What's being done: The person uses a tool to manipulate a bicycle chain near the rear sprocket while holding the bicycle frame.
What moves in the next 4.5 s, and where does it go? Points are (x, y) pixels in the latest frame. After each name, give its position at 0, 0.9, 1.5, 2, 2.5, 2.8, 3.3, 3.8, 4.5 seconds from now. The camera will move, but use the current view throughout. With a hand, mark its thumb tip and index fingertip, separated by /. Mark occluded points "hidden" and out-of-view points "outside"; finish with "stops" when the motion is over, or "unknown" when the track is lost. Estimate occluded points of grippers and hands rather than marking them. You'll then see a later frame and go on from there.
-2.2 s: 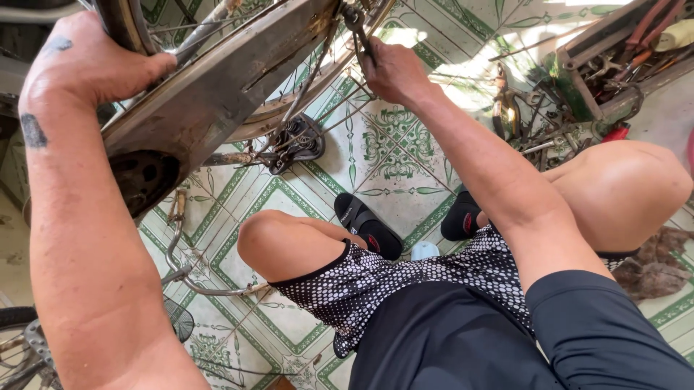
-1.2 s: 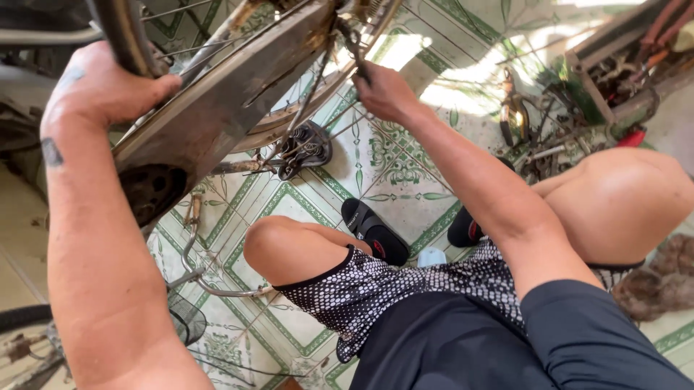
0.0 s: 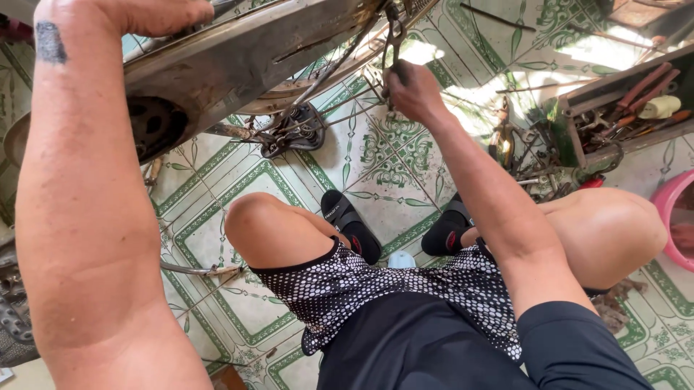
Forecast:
metal wrench: (395, 63) (404, 43) (381, 45) (353, 39) (352, 42) (379, 61) (399, 44) (383, 44) (402, 55)
right hand: (388, 67)/(384, 76) (399, 52)/(401, 60) (376, 52)/(376, 55) (343, 51)/(339, 63) (338, 50)/(331, 61) (365, 78)/(363, 85) (393, 56)/(394, 63) (368, 58)/(364, 65) (394, 69)/(396, 73)

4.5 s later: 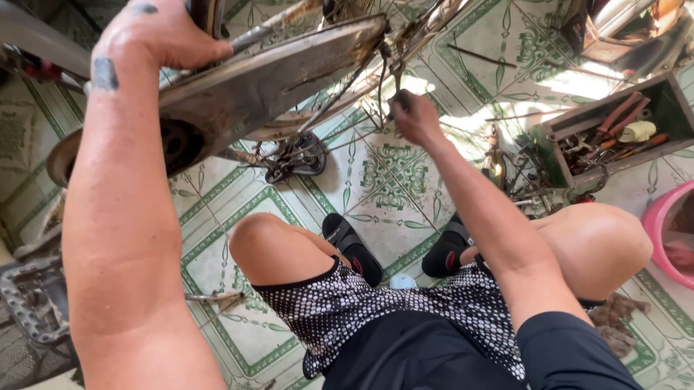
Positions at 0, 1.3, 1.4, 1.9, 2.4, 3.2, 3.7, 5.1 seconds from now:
metal wrench: (398, 90) (387, 79) (402, 81) (405, 75) (389, 77) (383, 85) (409, 77) (371, 104)
left hand: (230, 52)/(202, 18) (252, 43)/(223, 14) (241, 41)/(213, 18) (226, 47)/(197, 10) (219, 55)/(192, 37) (230, 53)/(202, 27) (233, 55)/(202, 17) (229, 56)/(202, 24)
right hand: (391, 102)/(393, 105) (375, 89)/(374, 97) (387, 93)/(387, 96) (406, 83)/(414, 87) (384, 89)/(387, 86) (371, 97)/(368, 103) (409, 86)/(417, 93) (363, 110)/(360, 114)

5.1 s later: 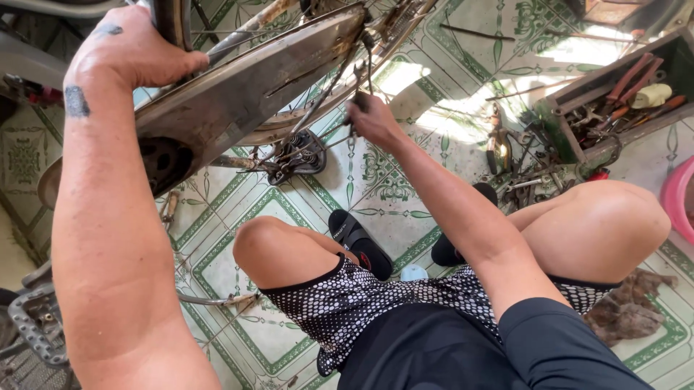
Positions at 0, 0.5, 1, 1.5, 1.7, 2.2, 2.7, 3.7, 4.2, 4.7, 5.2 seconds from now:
metal wrench: (358, 95) (398, 63) (387, 68) (369, 71) (368, 85) (399, 65) (389, 65) (424, 70) (362, 82) (366, 72) (366, 66)
left hand: (202, 62)/(173, 34) (215, 57)/(196, 53) (211, 52)/(181, 43) (207, 57)/(174, 19) (206, 57)/(172, 25) (211, 58)/(178, 19) (208, 56)/(175, 21) (203, 61)/(181, 56) (208, 54)/(188, 51) (203, 54)/(177, 32) (192, 57)/(170, 40)
right hand: (350, 102)/(348, 107) (396, 69)/(406, 73) (379, 79)/(380, 83) (351, 81)/(351, 91) (357, 93)/(356, 101) (399, 72)/(407, 75) (386, 74)/(392, 80) (409, 80)/(410, 80) (355, 93)/(360, 87) (356, 86)/(359, 86) (367, 74)/(373, 72)

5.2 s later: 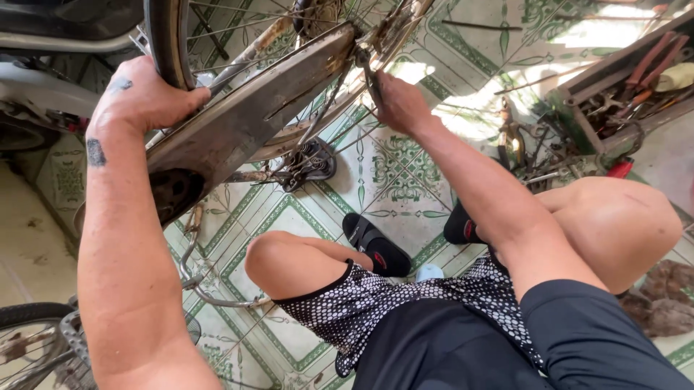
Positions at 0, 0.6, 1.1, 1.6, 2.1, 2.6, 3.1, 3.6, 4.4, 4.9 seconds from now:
metal wrench: (371, 80) (383, 94) (352, 98) (356, 97) (368, 88) (353, 111) (347, 111) (371, 91) (349, 109) (346, 110)
right hand: (373, 87)/(379, 85) (378, 108)/(382, 105) (336, 110)/(338, 115) (346, 112)/(348, 113) (369, 103)/(373, 100) (346, 126)/(345, 129) (339, 116)/(337, 120) (369, 105)/(371, 109) (340, 120)/(338, 121) (338, 111)/(336, 114)

